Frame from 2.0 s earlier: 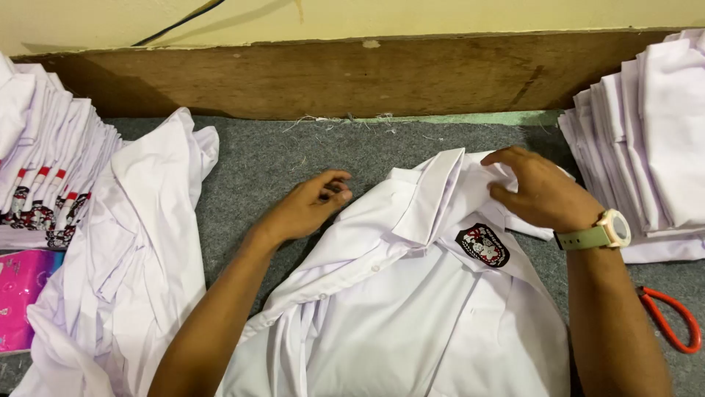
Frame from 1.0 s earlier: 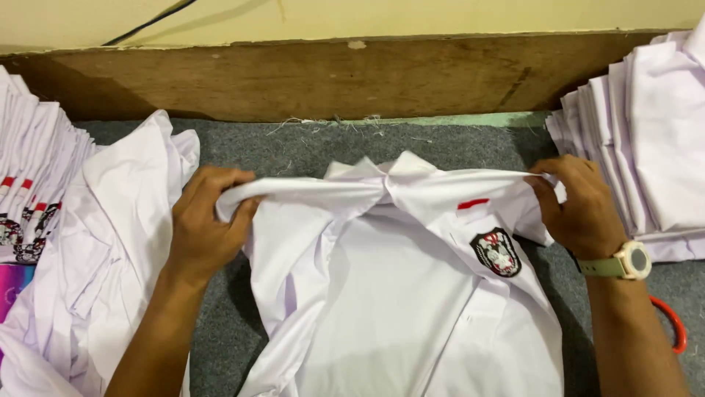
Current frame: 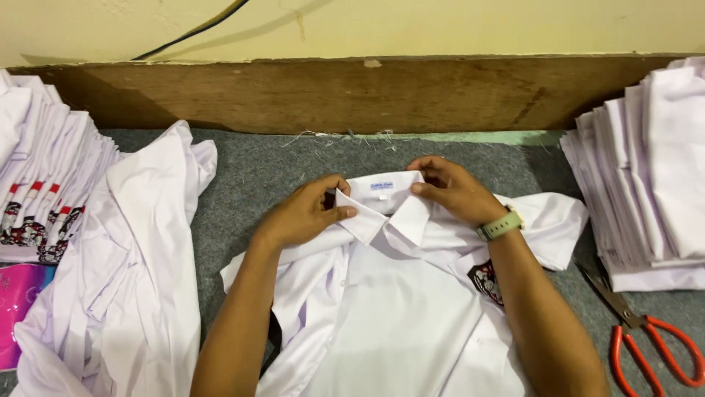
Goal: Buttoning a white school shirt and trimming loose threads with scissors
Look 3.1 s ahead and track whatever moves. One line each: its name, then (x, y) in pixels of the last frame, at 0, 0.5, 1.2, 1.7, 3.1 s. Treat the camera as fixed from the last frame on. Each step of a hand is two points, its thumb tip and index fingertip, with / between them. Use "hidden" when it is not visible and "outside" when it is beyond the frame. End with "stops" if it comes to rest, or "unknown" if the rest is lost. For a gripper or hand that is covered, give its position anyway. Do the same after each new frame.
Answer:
left hand: (349, 214)/(348, 202) (353, 203)/(351, 187) (356, 203)/(354, 189) (356, 201)/(358, 189) (363, 208)/(358, 198)
right hand: (412, 188)/(409, 169) (410, 190)/(410, 174) (414, 188)/(413, 181) (416, 188)/(417, 184) (421, 174)/(415, 184)

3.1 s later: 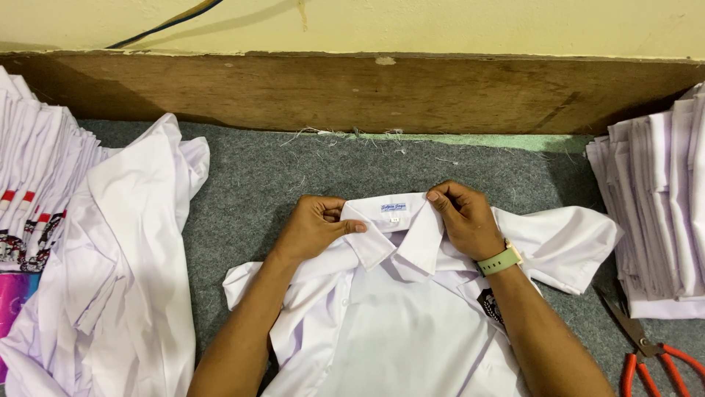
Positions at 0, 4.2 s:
left hand: (368, 225)/(363, 212) outside
right hand: (433, 189)/(426, 199) outside

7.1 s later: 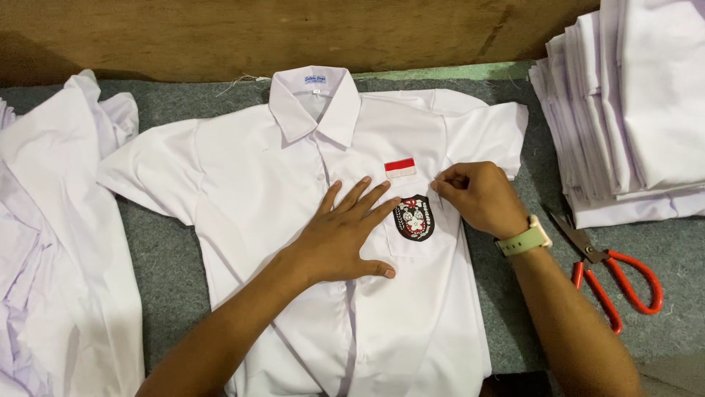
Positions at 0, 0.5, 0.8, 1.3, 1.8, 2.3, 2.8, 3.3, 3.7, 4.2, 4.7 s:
red-handled scissors: (592, 254) (592, 254) (591, 254) (590, 260) (528, 250) (502, 212) (500, 210) (500, 207) (495, 202) (493, 201) (488, 196)
left hand: (398, 277)/(394, 203) (408, 198)/(422, 175) (430, 183)/(440, 180) (428, 177)/(433, 180) (424, 177)/(431, 180) (424, 173)/(429, 181) (424, 175)/(432, 181) (427, 176)/(433, 179) (428, 169)/(428, 175) stops
right hand: (438, 185)/(437, 184) (478, 195)/(476, 196) (603, 277)/(609, 250) (602, 304)/(612, 277) (537, 289)/(544, 249) (510, 248)/(517, 216) (511, 245)/(518, 213) (512, 243)/(515, 211) (505, 237)/(514, 207) (503, 236)/(515, 207) (502, 234)/(510, 203)

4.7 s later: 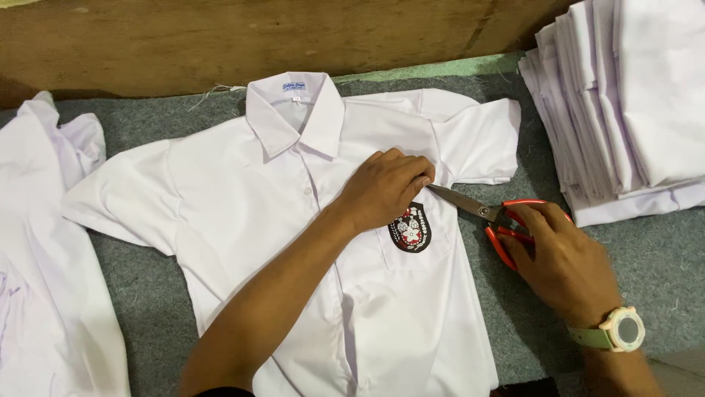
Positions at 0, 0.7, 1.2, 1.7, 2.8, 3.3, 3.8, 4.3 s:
white school shirt with badge: (333, 251) (335, 257) (323, 272) (349, 234) (351, 253) (343, 269) (342, 257) (342, 250)
red-handled scissors: (489, 213) (488, 219) (553, 259) (591, 288) stops
left hand: (423, 177)/(422, 184) (421, 179)/(421, 187) (347, 271)/(338, 282) outside/(269, 396) outside (108, 273)/(91, 258) (51, 165)/(61, 180) (46, 190)/(67, 169)
right hand: (503, 240)/(509, 208) (500, 239)/(506, 209) (565, 281)/(573, 246) (561, 329)/(570, 312) unknown

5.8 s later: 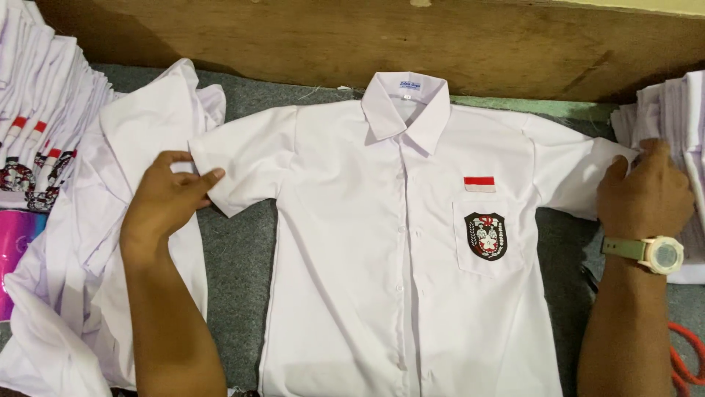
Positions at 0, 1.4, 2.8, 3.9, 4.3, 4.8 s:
white school shirt with badge: (408, 248) (403, 246) (403, 236) stops
left hand: (220, 172)/(196, 161) (348, 106)/(339, 98) (355, 151)/(358, 139) (384, 137)/(382, 101) (385, 134)/(392, 110) (414, 170)/(406, 172)
right hand: (621, 162)/(639, 147) (500, 96)/(502, 94) (452, 80)/(453, 90) (450, 86)/(447, 79) (414, 131)/(409, 115) (414, 122)/(413, 118)

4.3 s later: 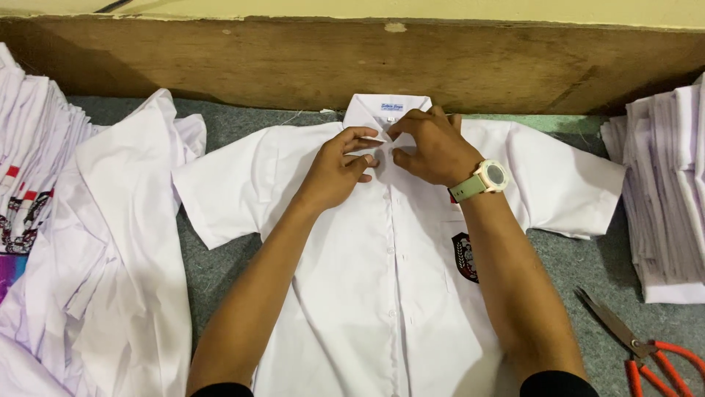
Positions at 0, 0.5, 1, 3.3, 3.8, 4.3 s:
white school shirt with badge: (393, 254) (393, 254) (398, 260) (388, 269) (392, 273) (390, 286)
left hand: (368, 159)/(374, 135) (398, 197)/(391, 198) (414, 241)/(395, 259) outside unknown
right hand: (398, 155)/(392, 138) (397, 145)/(396, 141) (394, 147)/(393, 140) (371, 151)/(388, 146) (379, 139)/(396, 140) (382, 136)/(400, 142)

